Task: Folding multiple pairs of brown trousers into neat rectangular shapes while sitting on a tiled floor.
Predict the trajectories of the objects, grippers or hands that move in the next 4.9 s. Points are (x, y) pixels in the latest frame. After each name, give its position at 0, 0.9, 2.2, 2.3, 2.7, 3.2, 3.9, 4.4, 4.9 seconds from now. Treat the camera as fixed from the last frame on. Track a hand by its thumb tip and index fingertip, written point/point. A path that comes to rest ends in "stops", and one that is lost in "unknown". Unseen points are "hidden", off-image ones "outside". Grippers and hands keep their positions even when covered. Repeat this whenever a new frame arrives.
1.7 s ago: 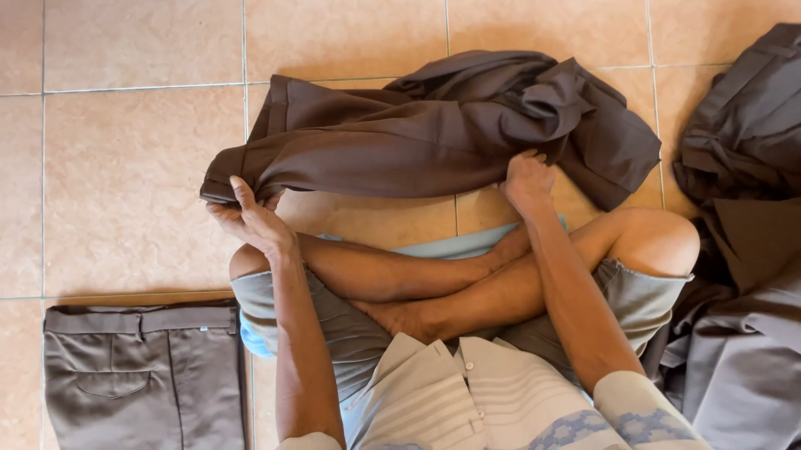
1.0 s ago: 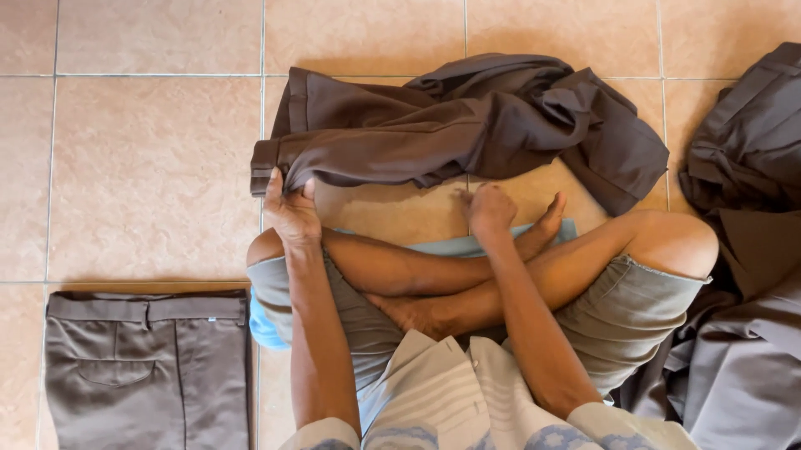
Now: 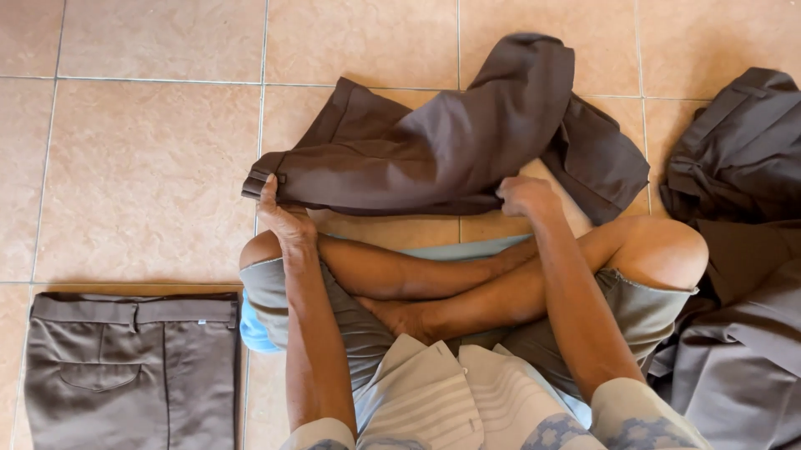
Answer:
brown trousers: (453, 144) (455, 137) (454, 151) (456, 150) (459, 149) (441, 168) stops
left hand: (268, 178)/(265, 170) (257, 164)/(254, 161) (250, 158)/(258, 147) (252, 156)/(260, 146) (248, 151)/(253, 149) (231, 164)/(237, 158) (223, 173)/(235, 167) (225, 167)/(239, 164) (220, 165)/(233, 162)
right hand: (506, 207)/(506, 200) (501, 182)/(508, 172) (549, 112)/(559, 112) (538, 126)/(555, 112) (423, 229)/(441, 217) (438, 261)/(432, 261) (538, 153)/(529, 137) (462, 229)/(461, 193) (439, 272)/(432, 256)

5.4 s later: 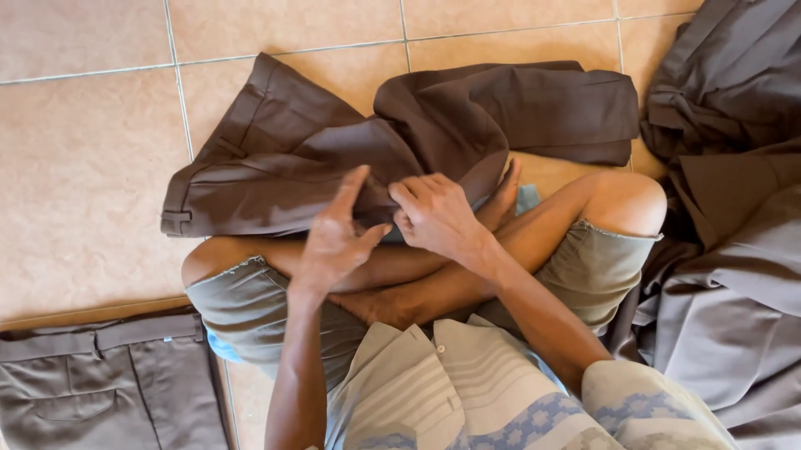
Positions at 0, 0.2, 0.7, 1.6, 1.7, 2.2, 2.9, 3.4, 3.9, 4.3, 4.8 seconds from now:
brown trousers: (394, 144) (406, 133) (366, 126) (378, 126) (376, 127) (335, 112) (344, 52) (375, 104) (349, 111) (345, 101) (315, 116)
left hand: (380, 223)/(359, 167) (364, 186)/(372, 165) (205, 171)/(205, 162) (207, 182)/(207, 174) (206, 182)/(206, 175) (228, 178)/(224, 168) (183, 118)/(171, 90) (255, 185)/(243, 162) (305, 195)/(299, 162) (414, 177)/(370, 127) (433, 157)/(426, 148)
right hand: (407, 207)/(397, 195) (418, 160)/(409, 144) (498, 155)/(510, 108) (506, 113)/(494, 107) (492, 147)/(479, 137) (580, 82)/(586, 59) (585, 28)/(577, 19) (499, 142)/(496, 125) (515, 144)/(539, 133) (503, 101)/(510, 89) (444, 123)/(455, 114)

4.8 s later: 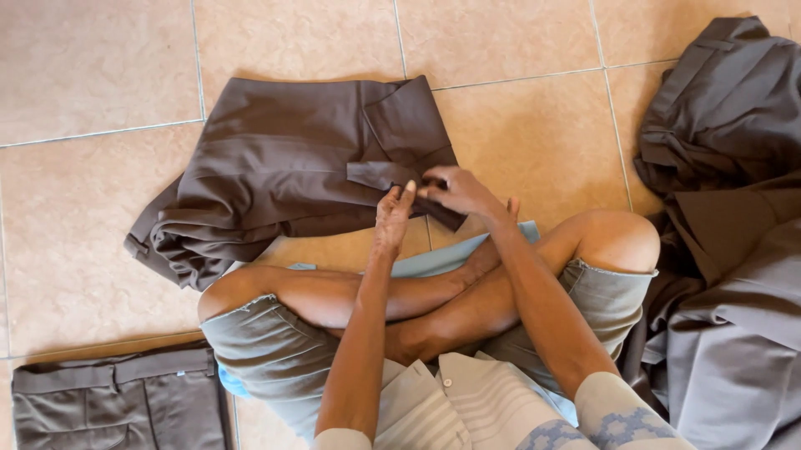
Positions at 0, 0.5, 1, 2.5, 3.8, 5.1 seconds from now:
brown trousers: (307, 162) (299, 166) (326, 165) (336, 172) (273, 149) (339, 167)
left hand: (420, 197)/(414, 188) (421, 202)/(408, 194) (181, 187)/(168, 196) (193, 201)/(176, 209) (186, 154)/(187, 133) (298, 224)/(282, 205)
right hand: (428, 165)/(440, 155) (431, 186)/(436, 177) (545, 135)/(567, 128) (480, 177)/(512, 139) (504, 75)/(494, 55) (466, 188)/(471, 160)

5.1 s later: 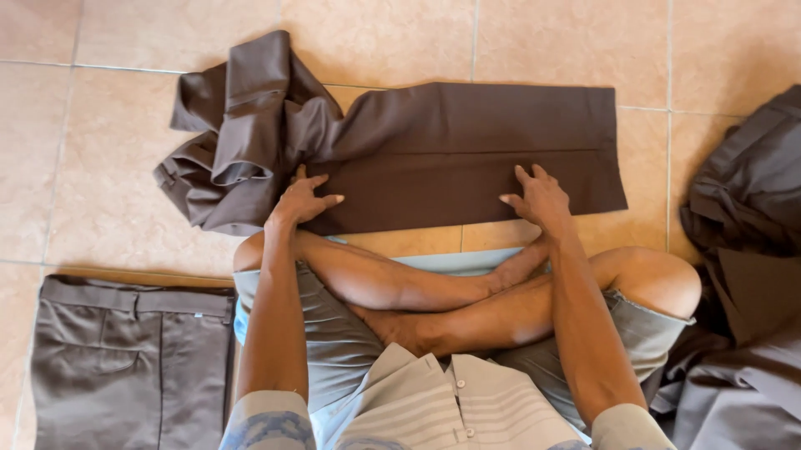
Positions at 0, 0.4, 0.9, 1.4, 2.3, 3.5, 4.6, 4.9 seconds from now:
brown trousers: (388, 153) (379, 165) (360, 161) (379, 161) (395, 157) (379, 156) (379, 146) (376, 146)
left hand: (336, 199)/(324, 178) (206, 161)/(225, 182) (405, 154)/(416, 147) (441, 212)/(434, 209) (481, 214)/(471, 174) (351, 180)/(335, 164) (310, 171)/(309, 175) (313, 173)/(311, 178)
right hand: (508, 196)/(519, 170) (505, 199)/(516, 173) (508, 181)/(527, 171) (465, 193)/(483, 158) (564, 172)/(570, 178) (571, 151)/(602, 163) (563, 139)/(572, 146) (571, 145)/(584, 153)

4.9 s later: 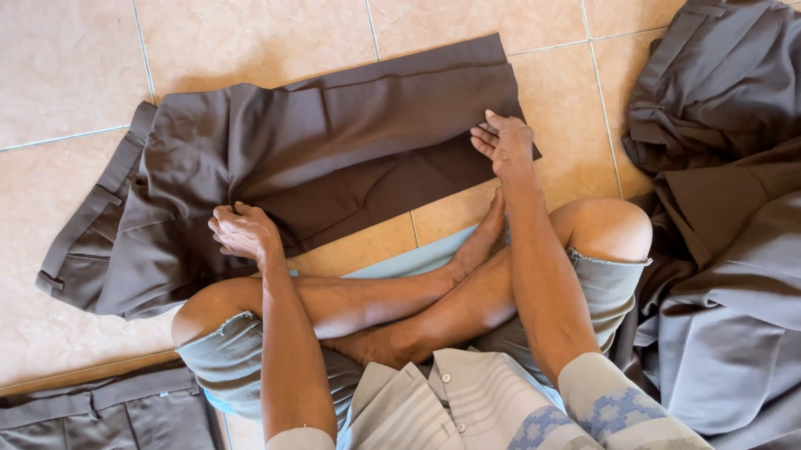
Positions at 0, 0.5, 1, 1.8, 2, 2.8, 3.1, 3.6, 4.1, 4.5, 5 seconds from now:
brown trousers: (294, 162) (291, 167) (292, 167) (297, 171) (304, 166) (303, 177) (306, 181) (302, 182) (296, 178) (297, 177) (243, 185)
left hand: (237, 207)/(236, 212) (241, 208)/(242, 212) (235, 207)/(236, 212) (277, 193)/(234, 202) (357, 208)/(344, 204) (380, 240)/(366, 215) (353, 209)/(338, 199) (361, 127)/(345, 105) (368, 112)/(332, 93) (411, 207)/(364, 168) (409, 213)/(379, 184)
right hand: (491, 112)/(507, 116) (516, 96)/(529, 94) (493, 110)/(510, 106) (529, 142)/(547, 134) (522, 132)/(545, 135) (540, 141)/(553, 132) (538, 154)/(550, 151) (531, 147)/(552, 149) (537, 127)/(553, 144) (532, 123)/(538, 119) (426, 138)/(439, 133)

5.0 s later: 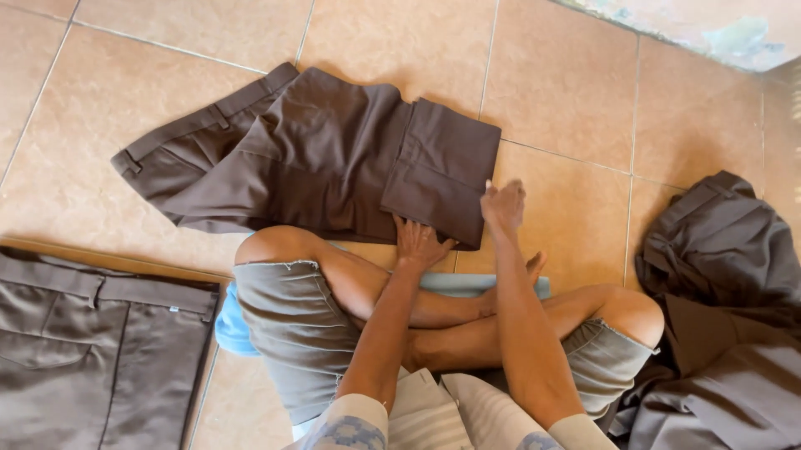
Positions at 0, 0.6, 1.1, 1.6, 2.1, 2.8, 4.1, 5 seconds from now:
brown trousers: (319, 156) (369, 171) (379, 168) (360, 159) (386, 170) (380, 179) (381, 174) (385, 170)
left hand: (455, 242)/(436, 207) (428, 223)/(422, 222) (385, 215)/(375, 190) (387, 201)/(377, 189) (376, 195)/(369, 184) (311, 148)/(278, 117) (318, 112)/(328, 87) (346, 165)/(318, 139)
right hand: (491, 186)/(502, 188) (564, 211)/(571, 205) (478, 203)/(491, 196) (458, 190)/(461, 187) (542, 202)/(559, 202) (424, 221)/(454, 189) (425, 215)/(455, 183) (425, 214)/(458, 185)

